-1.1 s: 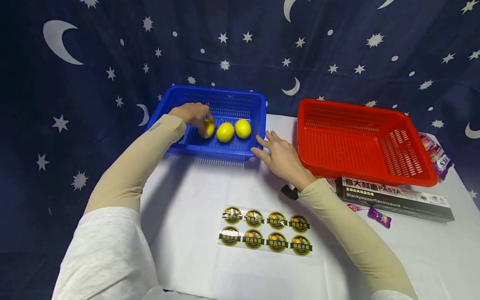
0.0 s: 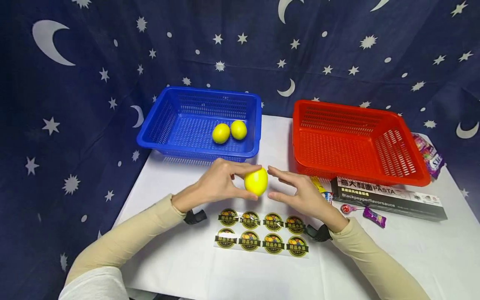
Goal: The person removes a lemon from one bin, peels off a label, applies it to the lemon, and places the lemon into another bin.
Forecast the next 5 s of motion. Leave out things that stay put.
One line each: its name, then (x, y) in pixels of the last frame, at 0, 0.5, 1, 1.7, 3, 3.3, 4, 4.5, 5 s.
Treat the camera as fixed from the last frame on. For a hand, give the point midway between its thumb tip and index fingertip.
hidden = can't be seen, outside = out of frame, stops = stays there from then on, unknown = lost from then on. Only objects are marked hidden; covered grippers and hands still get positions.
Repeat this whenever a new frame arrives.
yellow lemon: (256, 181) (261, 188) (270, 189) (270, 189) (271, 191) (272, 190) (273, 190) (274, 190) (312, 185)
round black and gold label: (228, 217) (228, 217) (228, 217) (229, 218) (271, 186) (272, 185) (274, 185) (275, 185) (315, 182)
left hand: (259, 182) (267, 189) (249, 190) (230, 219) (273, 180) (274, 178) (274, 183) (275, 185) (292, 167)
right hand: (271, 180) (269, 187) (279, 191) (285, 229) (273, 188) (274, 187) (279, 185) (274, 188) (311, 184)

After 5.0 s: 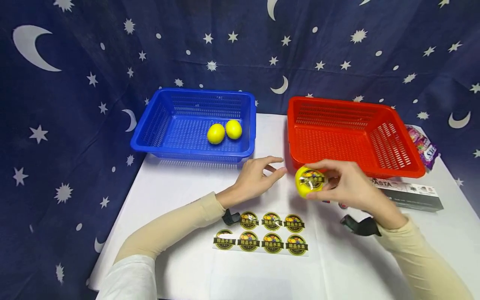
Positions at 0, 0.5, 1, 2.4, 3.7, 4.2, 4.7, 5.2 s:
yellow lemon: (308, 182) (311, 133) (304, 142) stops
yellow lemon: (216, 133) (216, 133) (216, 133) (217, 134) (260, 185) (260, 185) (253, 186) (253, 186)
round black and gold label: (311, 179) (311, 128) (305, 137) stops
left hand: (287, 165) (303, 154) (302, 154) (222, 133) (265, 184) (265, 182) (246, 206) (251, 224)
right hand: (308, 181) (310, 132) (304, 140) (244, 146) (270, 185) (267, 185) (284, 219) (285, 229)

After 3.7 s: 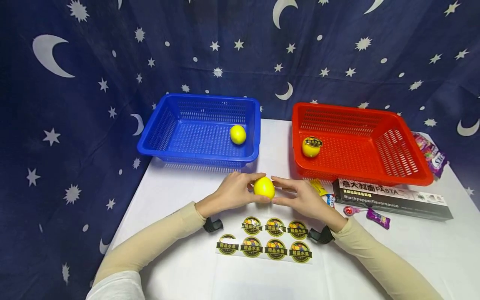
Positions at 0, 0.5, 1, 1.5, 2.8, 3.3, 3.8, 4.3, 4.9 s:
yellow lemon: (264, 189) (263, 190) (256, 190) (256, 190) (259, 193) (259, 194) (259, 194) (260, 195) (293, 193)
round black and gold label: (252, 226) (252, 226) (252, 226) (254, 229) (263, 186) (259, 186) (260, 187) (261, 188) (293, 190)
left hand: (269, 188) (269, 186) (249, 211) (254, 229) (260, 183) (257, 186) (258, 187) (259, 187) (277, 173)
right hand: (273, 190) (271, 190) (288, 224) (288, 234) (264, 188) (265, 185) (267, 185) (262, 190) (291, 191)

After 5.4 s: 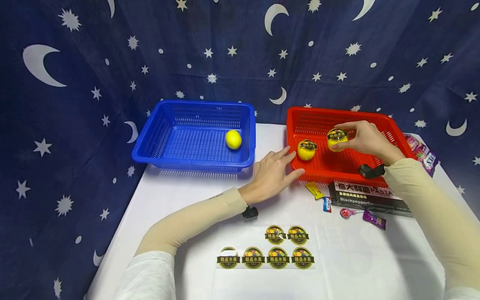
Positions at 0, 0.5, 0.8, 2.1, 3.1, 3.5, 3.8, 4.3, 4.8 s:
yellow lemon: (337, 140) (327, 153) stops
yellow lemon: (233, 139) (233, 139) (233, 139) (233, 139) (236, 140) (237, 140) (236, 129) (255, 183) (259, 194)
round black and gold label: (337, 135) (327, 147) (328, 149) (332, 148) stops
left hand: (302, 162) (302, 163) (302, 163) (235, 127) (240, 140) (241, 140) (242, 130) (258, 184) (264, 195)
right hand: (335, 138) (326, 151) (328, 151) (246, 157) (247, 158) (247, 158) (254, 162) (270, 188) (267, 192)

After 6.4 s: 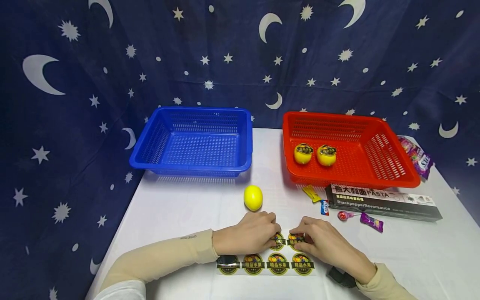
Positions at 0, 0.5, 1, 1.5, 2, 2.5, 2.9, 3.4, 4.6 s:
yellow lemon: (253, 197) (253, 197) (253, 197) (254, 200) (254, 200) (254, 199) (254, 200) (259, 201) (349, 159)
round black and gold label: (276, 241) (278, 234) (254, 195) (256, 194) (255, 195) (254, 195) (255, 195) (259, 197) (351, 154)
left hand: (277, 241) (281, 230) (256, 189) (257, 189) (258, 190) (252, 194) (253, 195) (255, 192) (295, 168)
right hand: (294, 242) (293, 238) (265, 195) (256, 197) (258, 195) (259, 196) (258, 197) (256, 201) (351, 157)

